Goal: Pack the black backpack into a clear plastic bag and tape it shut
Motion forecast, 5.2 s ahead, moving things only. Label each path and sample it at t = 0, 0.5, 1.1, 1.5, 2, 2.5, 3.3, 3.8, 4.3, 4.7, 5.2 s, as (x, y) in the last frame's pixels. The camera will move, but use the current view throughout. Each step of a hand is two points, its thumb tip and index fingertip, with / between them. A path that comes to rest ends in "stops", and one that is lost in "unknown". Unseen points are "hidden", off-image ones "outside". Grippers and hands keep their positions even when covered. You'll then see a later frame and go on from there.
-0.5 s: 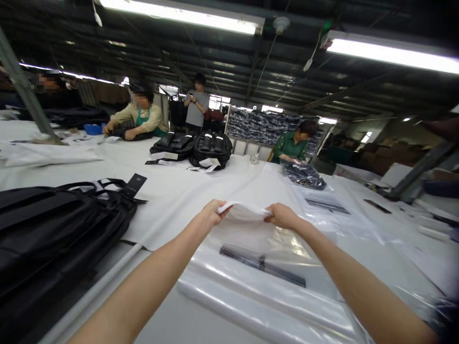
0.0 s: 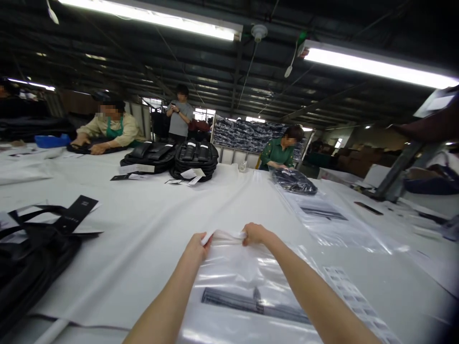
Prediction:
stack of clear plastic bags: (251, 301) (253, 316) (253, 325) outside outside outside (253, 321) (256, 279) (258, 312) (269, 321) (278, 318)
left hand: (207, 226)/(208, 228) (232, 251)/(232, 244) (239, 276)/(243, 264) (239, 277)/(243, 264) (239, 278)/(244, 265) (239, 275)/(243, 267) outside/(271, 333) unknown
right hand: (248, 247)/(245, 241) (246, 255)/(250, 238) outside/(258, 329) outside outside unknown

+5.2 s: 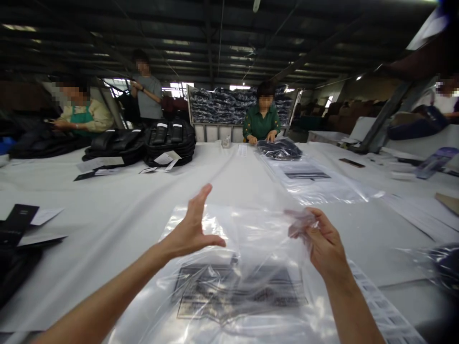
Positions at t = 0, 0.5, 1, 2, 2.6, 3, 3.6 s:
stack of clear plastic bags: (233, 291) (233, 283) (227, 284) (230, 293) outside outside outside
left hand: (226, 243)/(214, 192) (230, 204)/(218, 202) (253, 207)/(239, 229) (227, 191)/(225, 185) (224, 331)/(234, 276) (221, 343)/(223, 294) outside
right hand: (304, 222)/(304, 212) (306, 212)/(313, 206) (251, 238)/(251, 227) (276, 233)/(287, 213) outside/(290, 322) outside outside

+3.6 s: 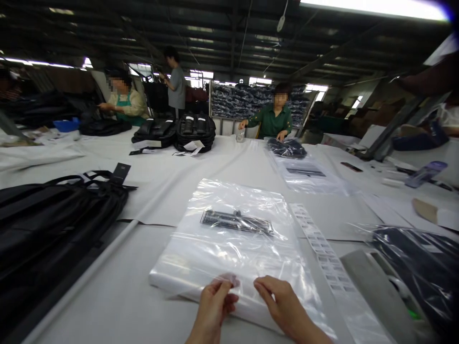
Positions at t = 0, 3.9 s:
stack of clear plastic bags: (235, 250) (238, 228)
left hand: (234, 277)/(234, 276) (228, 188)/(234, 187)
right hand: (258, 284)/(258, 296) (284, 248)/(277, 237)

